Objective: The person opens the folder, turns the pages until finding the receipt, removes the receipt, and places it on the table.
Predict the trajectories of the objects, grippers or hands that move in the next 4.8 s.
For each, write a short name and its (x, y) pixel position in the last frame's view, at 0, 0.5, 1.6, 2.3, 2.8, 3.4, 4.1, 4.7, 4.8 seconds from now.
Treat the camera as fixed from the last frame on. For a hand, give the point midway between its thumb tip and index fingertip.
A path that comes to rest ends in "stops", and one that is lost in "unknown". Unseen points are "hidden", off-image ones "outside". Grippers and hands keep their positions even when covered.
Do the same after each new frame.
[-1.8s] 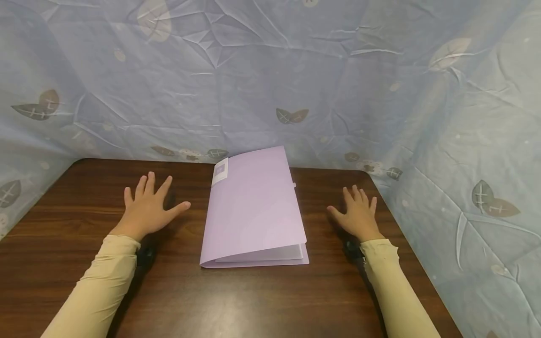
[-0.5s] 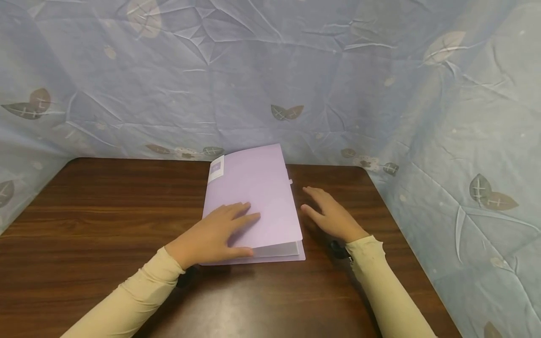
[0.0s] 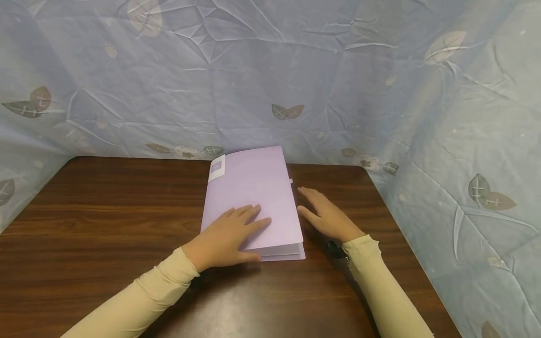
left hand: (264, 238) (265, 240) (265, 240) (269, 240) (269, 239) (271, 228) (269, 216) (264, 207) (262, 207)
right hand: (297, 197) (291, 203) (284, 214) (285, 215) (287, 215) (288, 211) (289, 216) stops

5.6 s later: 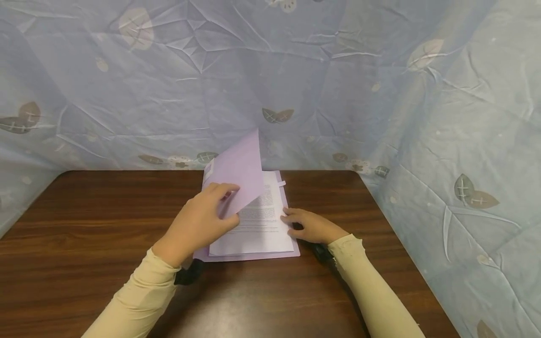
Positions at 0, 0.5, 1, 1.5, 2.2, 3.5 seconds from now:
purple folder: (239, 200) (226, 201) (209, 208) (206, 208) (199, 211) (202, 217)
left hand: (236, 202) (216, 191) (198, 169) (174, 185) (150, 221) (169, 230)

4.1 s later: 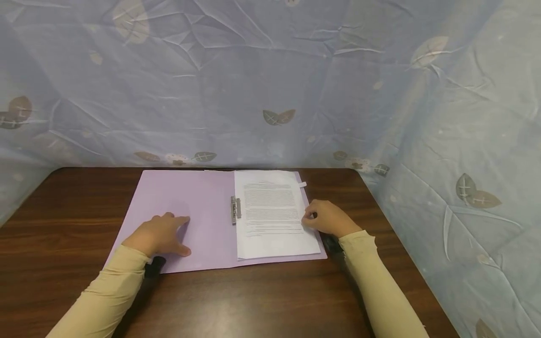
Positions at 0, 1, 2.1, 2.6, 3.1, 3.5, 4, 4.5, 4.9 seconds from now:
purple folder: (223, 219) (237, 222) stops
white printed page: (273, 212) (287, 217) stops
left hand: (189, 236) (196, 231) (190, 230) (190, 230) (191, 230) (192, 228) (196, 220) (197, 226) (197, 227)
right hand: (304, 221) (314, 221) (307, 185) (301, 186) (301, 184) (305, 180) (305, 180) (310, 185) (311, 190)

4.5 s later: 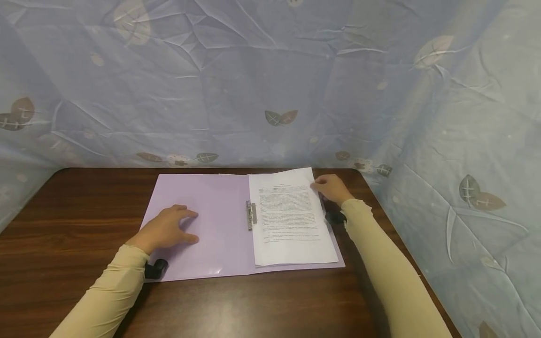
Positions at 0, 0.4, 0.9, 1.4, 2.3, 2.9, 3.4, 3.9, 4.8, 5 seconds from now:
white printed page: (289, 217) (289, 217) (289, 216) (289, 216) (290, 216) (290, 215) (290, 211) (291, 211) (283, 207) (278, 207)
right hand: (312, 186) (312, 190) (313, 195) (315, 198) (316, 201) (319, 206) (320, 203) (320, 197) (300, 183) (289, 182)

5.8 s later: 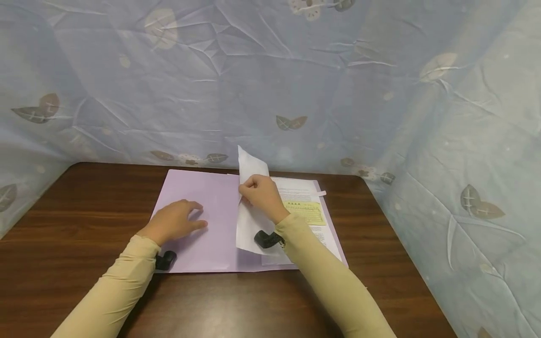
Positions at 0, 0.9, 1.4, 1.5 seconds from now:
white printed page: (253, 207) (235, 212) (231, 212) (229, 212)
right hand: (241, 190) (212, 202) (236, 199) (251, 200)

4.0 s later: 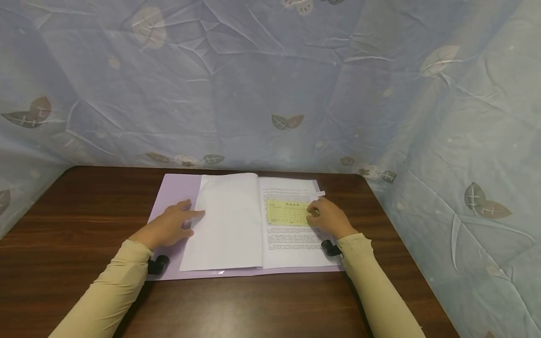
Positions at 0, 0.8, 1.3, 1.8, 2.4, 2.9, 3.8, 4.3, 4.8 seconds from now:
yellow receipt: (292, 213) (293, 212) (295, 212) (294, 212) (299, 210) (326, 208) (351, 213) stops
left hand: (198, 221) (204, 229) (203, 230) (203, 230) (202, 231) (199, 233) unknown
right hand: (307, 215) (307, 214) (313, 203) (316, 207) (323, 197) (348, 193) (368, 201) (368, 201) (366, 196)

